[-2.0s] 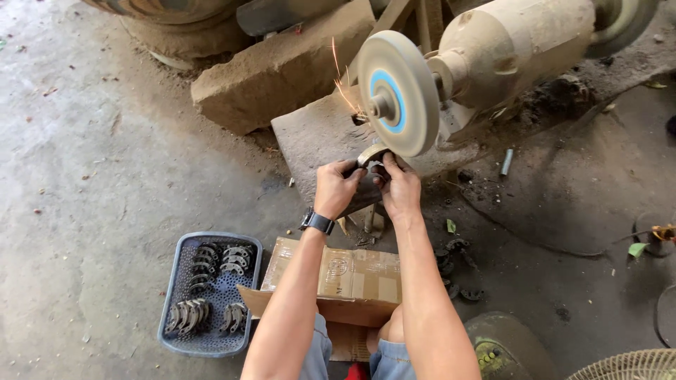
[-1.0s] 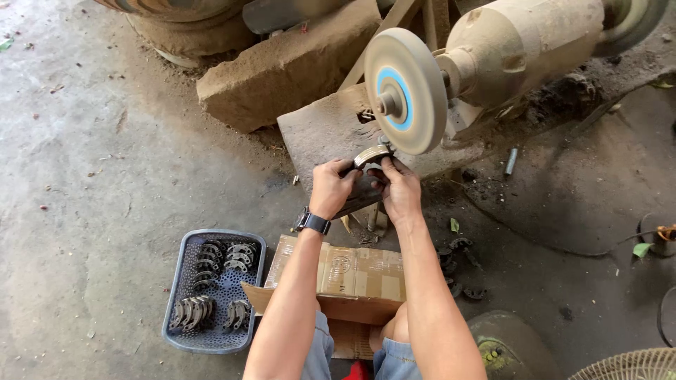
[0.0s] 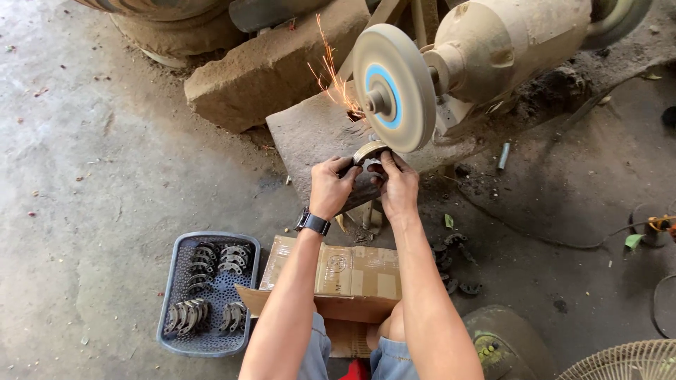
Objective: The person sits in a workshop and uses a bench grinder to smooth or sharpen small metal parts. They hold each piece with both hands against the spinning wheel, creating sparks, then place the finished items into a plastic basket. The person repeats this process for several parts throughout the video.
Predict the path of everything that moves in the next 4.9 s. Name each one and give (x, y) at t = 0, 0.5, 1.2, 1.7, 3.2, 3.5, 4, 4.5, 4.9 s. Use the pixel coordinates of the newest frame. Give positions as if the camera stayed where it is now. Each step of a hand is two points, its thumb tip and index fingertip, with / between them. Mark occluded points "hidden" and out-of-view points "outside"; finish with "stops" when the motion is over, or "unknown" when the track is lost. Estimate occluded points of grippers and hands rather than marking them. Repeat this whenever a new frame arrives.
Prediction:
curved metal brake shoe: (368, 151) (367, 154) (396, 154) (387, 154) (378, 152) (368, 155) (298, 215) (258, 260) (161, 269)
left hand: (359, 169)/(355, 159) (358, 168)/(356, 159) (387, 154)/(387, 156) (378, 162)/(376, 165) (362, 161)/(363, 152) (351, 171)/(350, 161) (295, 248)/(296, 227) (266, 298)/(263, 273) (185, 289)/(177, 277)
right hand: (385, 153)/(379, 150) (389, 156)/(381, 153) (415, 162)/(406, 161) (406, 155)/(400, 155) (398, 155)/(394, 151) (386, 157)/(380, 153) (312, 196)/(305, 198) (262, 241)/(257, 240) (211, 253)/(209, 251)

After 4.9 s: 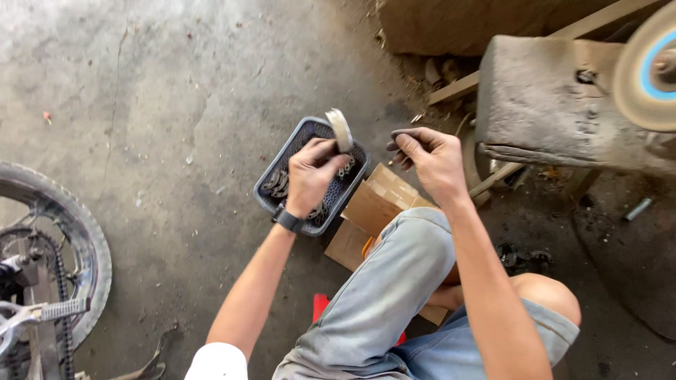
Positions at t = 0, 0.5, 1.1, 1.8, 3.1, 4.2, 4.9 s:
curved metal brake shoe: (340, 130) (295, 180) (310, 188) (311, 177) (310, 194) stops
left hand: (347, 159)/(346, 145) (303, 204)/(299, 195) (316, 214)/(317, 216) (317, 200)/(312, 193) (307, 202)/(308, 202) (312, 206)/(309, 202) (509, 170)/(515, 158)
right hand: (400, 138)/(394, 136) (408, 131)/(404, 129) (415, 145)/(411, 144) (417, 153)/(414, 152) (416, 161)/(412, 160) (417, 155)/(413, 155) (524, 170)/(521, 164)

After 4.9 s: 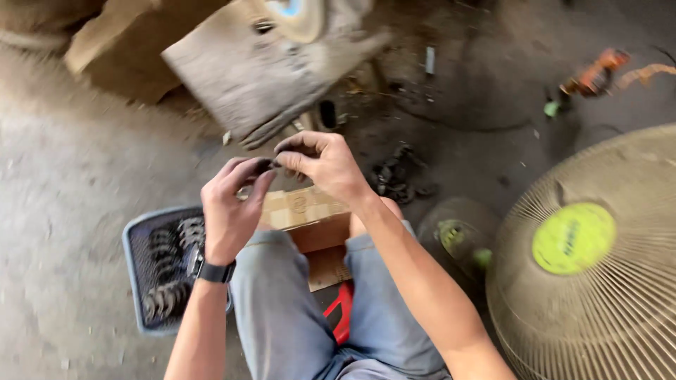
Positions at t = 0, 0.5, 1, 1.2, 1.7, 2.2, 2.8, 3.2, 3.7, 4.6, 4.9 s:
curved metal brake shoe: hidden hidden hidden (426, 161) (424, 126) (343, 106) (313, 104) stops
left hand: (267, 171)/(263, 159) (426, 154)/(424, 139) (411, 154)/(406, 133) (399, 167)/(393, 144) (400, 143)/(394, 127) (332, 122)/(328, 113) (302, 110)/(298, 105) (306, 104)/(303, 99) (308, 103)/(306, 97) (305, 111)/(301, 104) (311, 108)/(308, 102)
right hand: (282, 160)/(278, 154) (474, 119)/(464, 127) (427, 164)/(433, 157) (421, 165)/(423, 160) (431, 128)/(430, 125) (355, 108)/(350, 104) (329, 106)/(325, 105) (331, 101)/(325, 100) (333, 103)/(327, 100) (327, 98)/(323, 95) (334, 98)/(329, 95)

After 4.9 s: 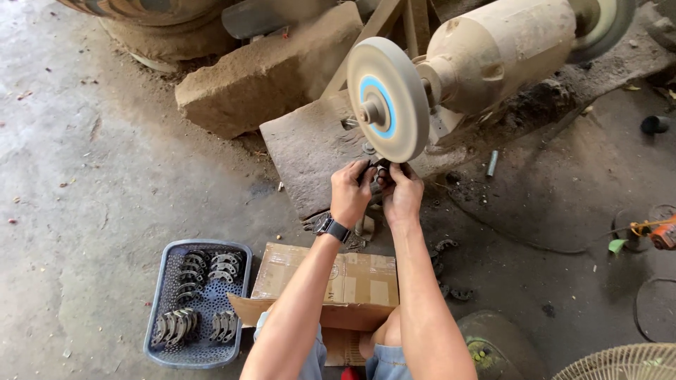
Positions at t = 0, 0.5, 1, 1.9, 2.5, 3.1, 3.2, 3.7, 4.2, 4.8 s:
curved metal brake shoe: (377, 164) (374, 165) (367, 160) (368, 155) (370, 156) (368, 153) (363, 154) (368, 157) (362, 155) (361, 155)
left hand: (372, 169)/(370, 163) (368, 171)/(365, 163) (357, 173)/(355, 165) (356, 170)/(355, 161) (362, 173)/(358, 165) (360, 171)/(356, 162) (353, 172)/(351, 163) (361, 175)/(357, 168) (353, 172)/(348, 162) (351, 171)/(348, 164)
right hand: (395, 160)/(391, 154) (390, 160)/(386, 155) (380, 160)/(377, 154) (381, 156)/(377, 152) (383, 156)/(379, 151) (380, 152)/(376, 148) (373, 154)/(369, 150) (380, 157)/(377, 151) (373, 157)/(370, 151) (374, 158)/(371, 151)

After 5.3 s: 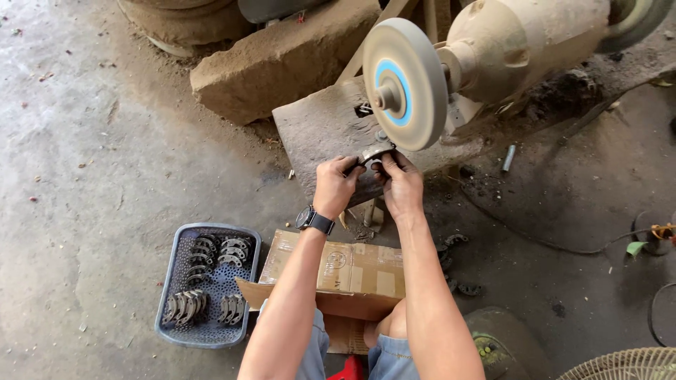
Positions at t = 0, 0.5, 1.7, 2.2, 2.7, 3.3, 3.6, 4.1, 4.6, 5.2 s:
curved metal brake shoe: (375, 152) (368, 149) (391, 152) (390, 152) (394, 149) (395, 151) (395, 152) (402, 155) (392, 151) (392, 147)
left hand: (362, 168)/(359, 159) (357, 166)/(353, 158) (390, 154)/(387, 149) (389, 154)/(385, 146) (387, 153)/(384, 145) (388, 160)/(384, 153) (391, 158)/(387, 149) (398, 156)/(395, 151) (380, 160)/(378, 152) (385, 152)/(385, 147)
right hand: (386, 155)/(382, 150) (379, 152)/(376, 149) (416, 151)/(408, 148) (414, 149)/(409, 146) (414, 148)/(409, 144) (414, 151)/(408, 147) (417, 151)/(413, 148) (423, 152)/(419, 146) (408, 154)/(407, 149) (412, 148)/(410, 143)

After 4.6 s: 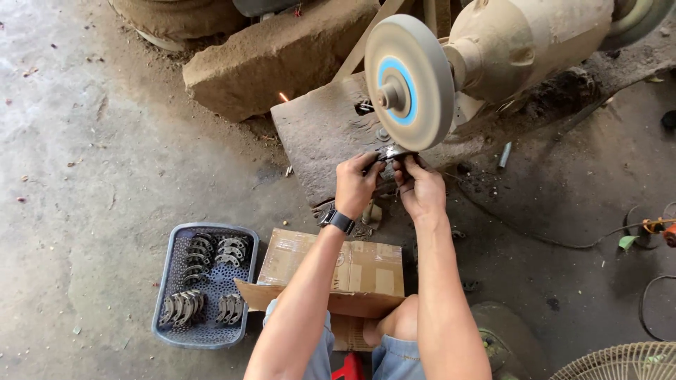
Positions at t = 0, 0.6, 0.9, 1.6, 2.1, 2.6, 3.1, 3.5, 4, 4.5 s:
curved metal brake shoe: (393, 152) (393, 148) (398, 152) (388, 151) (390, 154) (379, 152) (378, 148) (393, 157) (404, 151) (381, 150)
left hand: (381, 162)/(378, 154) (386, 153)/(386, 149) (394, 154)/(392, 151) (385, 159)/(380, 151) (380, 164)/(375, 156) (363, 163)/(360, 151) (363, 164)/(359, 155) (375, 162)/(371, 153) (390, 155)/(389, 153) (373, 172)/(373, 178)
right hand: (409, 155)/(407, 150) (412, 149)/(410, 144) (421, 151)/(417, 145) (411, 151)/(406, 147) (405, 158)/(401, 153) (389, 157)/(385, 151) (387, 155)/(383, 148) (403, 160)/(399, 156) (418, 157)/(410, 155) (394, 152)/(389, 150)

